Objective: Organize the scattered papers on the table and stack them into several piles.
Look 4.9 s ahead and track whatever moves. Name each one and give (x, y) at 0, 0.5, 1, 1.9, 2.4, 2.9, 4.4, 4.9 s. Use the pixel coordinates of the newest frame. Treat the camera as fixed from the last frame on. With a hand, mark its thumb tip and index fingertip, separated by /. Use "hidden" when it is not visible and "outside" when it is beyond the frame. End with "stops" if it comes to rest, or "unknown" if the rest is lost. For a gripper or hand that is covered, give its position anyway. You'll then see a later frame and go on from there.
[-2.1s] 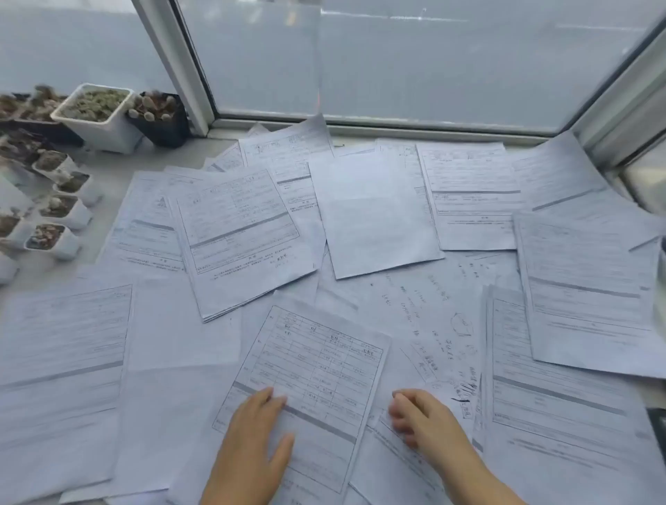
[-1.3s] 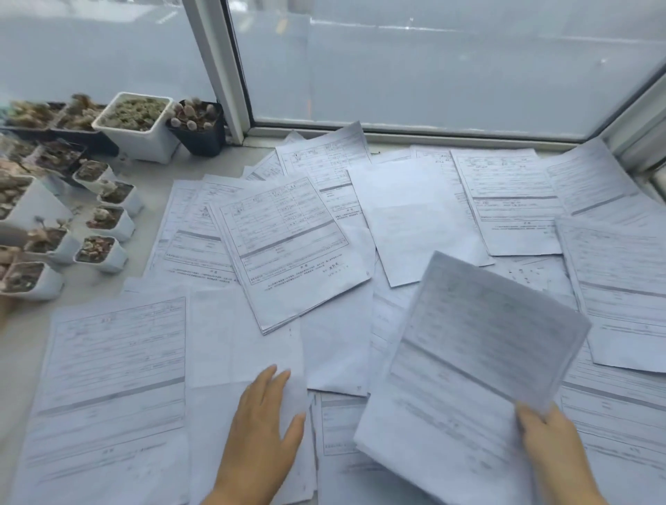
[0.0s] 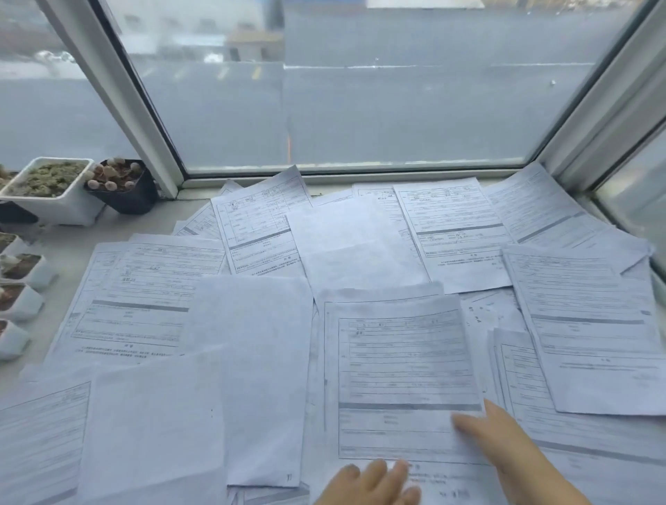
stack of printed forms: (393, 401) (504, 396) (469, 405) (402, 433) (390, 440) (409, 428) (413, 424) (402, 426)
printed form sheets: (406, 401) (516, 401) (473, 411) hidden hidden hidden hidden hidden
creased blank sheet: (356, 248) (357, 260) (352, 253) (411, 428) (402, 439) (419, 420) hidden hidden
blank white sheet: (255, 364) (255, 364) (255, 364) (242, 364) (274, 387) (284, 353) (418, 431) (405, 429)
left hand: outside/(401, 484) (365, 324)/(346, 276) (362, 326)/(373, 294) (274, 469)/(263, 428) (301, 493)/(312, 442) (261, 417)/(264, 381) (317, 386)/(316, 411) (308, 409)/(310, 392)
right hand: (453, 422)/(444, 410) (552, 438)/(550, 419) (516, 444)/(507, 417) (446, 420)/(437, 409) (409, 396)/(402, 397) (448, 393)/(444, 397) (470, 425)/(452, 413) (451, 425)/(435, 409)

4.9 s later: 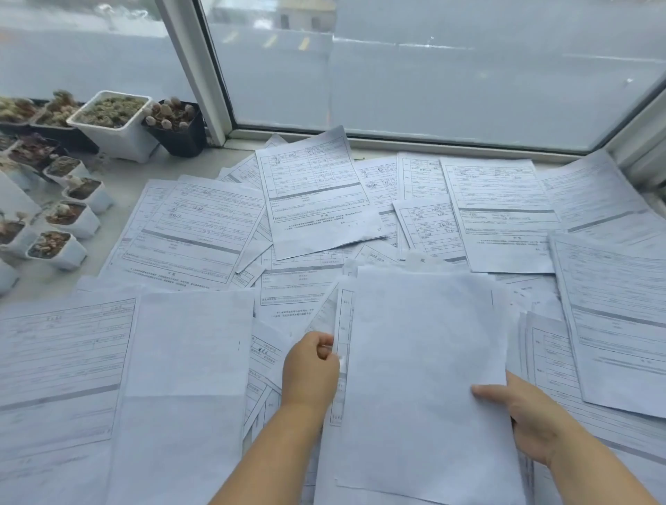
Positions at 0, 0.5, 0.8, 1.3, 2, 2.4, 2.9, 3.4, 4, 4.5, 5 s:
stack of printed forms: (421, 385) (419, 367) (391, 373) (370, 382) (346, 386) (346, 386) (346, 386) (346, 386) (346, 386) (346, 386) (346, 396)
blank white sheet: (427, 383) (410, 365) (378, 374) (356, 385) (310, 383) (310, 383) hidden hidden hidden hidden hidden
blank sheet with center fold: (182, 396) (182, 396) (171, 408) (179, 398) (160, 409) (191, 378) (323, 382) (323, 382) (323, 382) hidden hidden
printed form sheets: (60, 401) (60, 401) (60, 401) (60, 401) (60, 401) (60, 401) (60, 401) (56, 409) (219, 406) (364, 391) (353, 386)
left hand: (330, 355)/(334, 341) (266, 388)/(220, 344) (244, 400)/(181, 364) (247, 411)/(202, 380) (159, 399)/(175, 377) (115, 409)/(127, 382) (122, 455)/(38, 403) (17, 482)/(57, 406) (121, 404)/(118, 380) (274, 394)/(254, 351) (277, 399)/(262, 358)
right hand: (471, 393)/(456, 376) (450, 366)/(446, 359) (422, 376)/(416, 371) (398, 387)/(398, 378) (206, 393)/(217, 404) (259, 403)/(243, 394) (312, 409)/(306, 387) (70, 374)/(84, 380) (232, 437)/(238, 404) (423, 388)/(446, 367) (393, 399)/(385, 384)

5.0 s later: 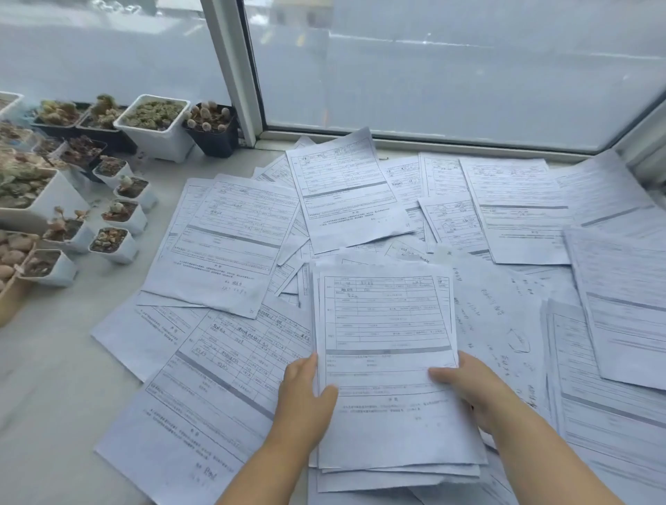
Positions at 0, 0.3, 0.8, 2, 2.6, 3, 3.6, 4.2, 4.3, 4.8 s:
stack of printed forms: (393, 373) (456, 393) (445, 408) (412, 417) (367, 427) (404, 406) (388, 403) (367, 406) (373, 395) (357, 362)
printed form sheets: (393, 367) (459, 387) (443, 399) (420, 406) hidden hidden hidden hidden hidden hidden
filled-in form sheets: (208, 401) (221, 397) (221, 408) (255, 444) (381, 394) (413, 378) (384, 379) hidden hidden hidden
signed form sheet: hidden (335, 454) (335, 454) (335, 454) (335, 454) (254, 398) (203, 446) (353, 400) (364, 395) (369, 367)
left hand: (329, 377)/(311, 342) (294, 455)/(230, 385) (278, 460)/(238, 446) outside (325, 446)/(322, 436) (222, 447)/(172, 439) outside (326, 474)/(318, 448) (281, 456)/(280, 452) (227, 322)/(210, 262)
right hand: (432, 377)/(424, 364) (495, 404)/(488, 385) (484, 420)/(475, 396) (451, 425)/(444, 403) (409, 390)/(400, 390) (444, 407)/(436, 391) (427, 406)/(418, 382) (401, 406)/(391, 384) (415, 399)/(404, 381) (390, 374)/(408, 373)

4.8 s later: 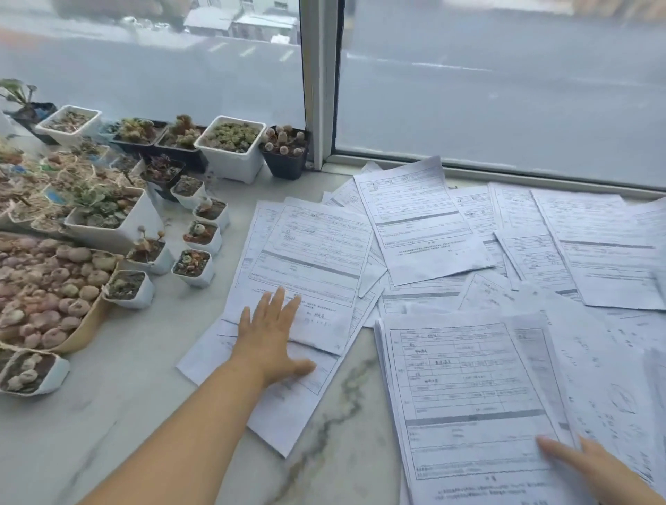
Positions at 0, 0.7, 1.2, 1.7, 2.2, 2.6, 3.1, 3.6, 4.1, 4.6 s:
stack of printed forms: (479, 416) (478, 430) (475, 436) (467, 447) (473, 477) (493, 499) (362, 332) (302, 371) (241, 365) (229, 370)
signed form sheet: (473, 416) (470, 430) (467, 435) (456, 443) hidden hidden hidden hidden hidden hidden
small bunch of printed forms: (307, 273) (299, 302) (298, 324) (331, 352) (487, 479) outside hidden hidden hidden hidden
left hand: (313, 355)/(294, 289) (237, 385)/(278, 340) (261, 405)/(272, 355) (303, 431)/(314, 393) outside outside/(400, 472) (250, 405)/(223, 341) (216, 391)/(181, 356) (163, 418)/(94, 384) (157, 385)/(131, 374)
right hand: (534, 437)/(522, 428) (533, 446)/(523, 435) (530, 451)/(523, 441) (526, 462)/(508, 446) (529, 484)/(507, 465) outside (442, 432)/(418, 373) (363, 383)/(358, 354) (314, 388)/(317, 336) (307, 345)/(308, 316)

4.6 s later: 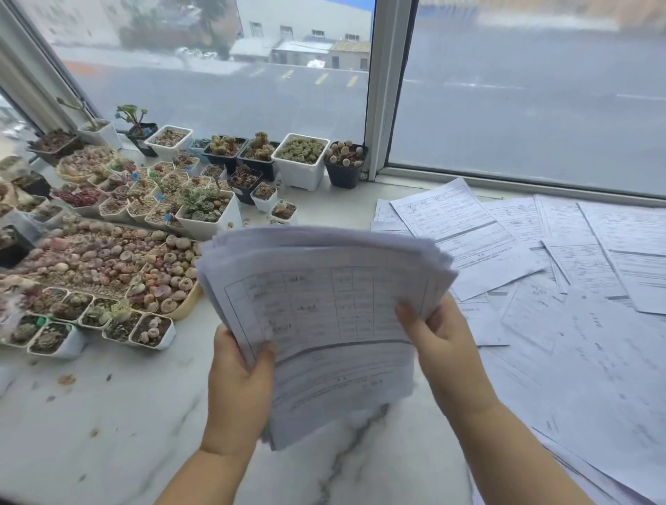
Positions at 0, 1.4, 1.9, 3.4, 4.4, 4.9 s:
stack of printed forms: (328, 328) (313, 380) stops
bundle of printed forms: (463, 239) (446, 260) (437, 277) (428, 247) (512, 314) (431, 335)
left hand: (271, 337)/(259, 323) (392, 278)/(384, 277) (388, 313)/(391, 295) (407, 279)/(385, 262) (464, 343)/(450, 318) (369, 349)/(379, 333)
right hand: (397, 307)/(394, 287) (472, 348)/(471, 318) (444, 303)/(471, 264) (533, 267)/(492, 264) (578, 345)/(565, 321) (494, 362)/(489, 349)

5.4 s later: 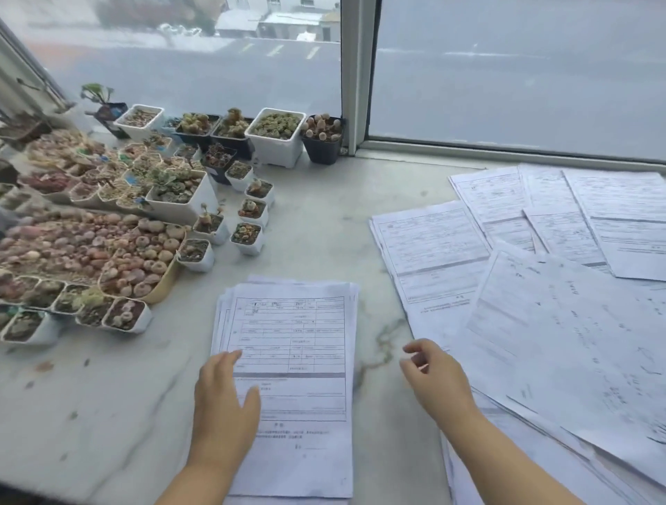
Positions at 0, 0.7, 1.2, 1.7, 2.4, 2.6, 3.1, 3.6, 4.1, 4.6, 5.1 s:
paper bundle with scribbled top sheet: (552, 344) (555, 342) (518, 339) (493, 345) (439, 363) (450, 357) (537, 173) (474, 263) (481, 281) (430, 366) (438, 316)
left hand: (250, 393)/(238, 355) (418, 294)/(421, 296) (397, 311)/(409, 301) (465, 318)/(450, 323) (410, 333)/(405, 334) (415, 344)/(406, 335) (458, 260)/(465, 236) (429, 291)/(435, 268) (430, 324)/(430, 331) (361, 388)/(359, 374) (390, 349)/(381, 333)
right hand: (405, 360)/(402, 351) (590, 391)/(631, 371) (568, 373)/(590, 342) (527, 372)/(513, 329) (493, 349)/(494, 301) (502, 317)/(523, 292) (649, 243)/(630, 213) (523, 284)/(523, 276) (515, 310)/(518, 311) (556, 349)/(525, 359) (524, 348)/(512, 328)

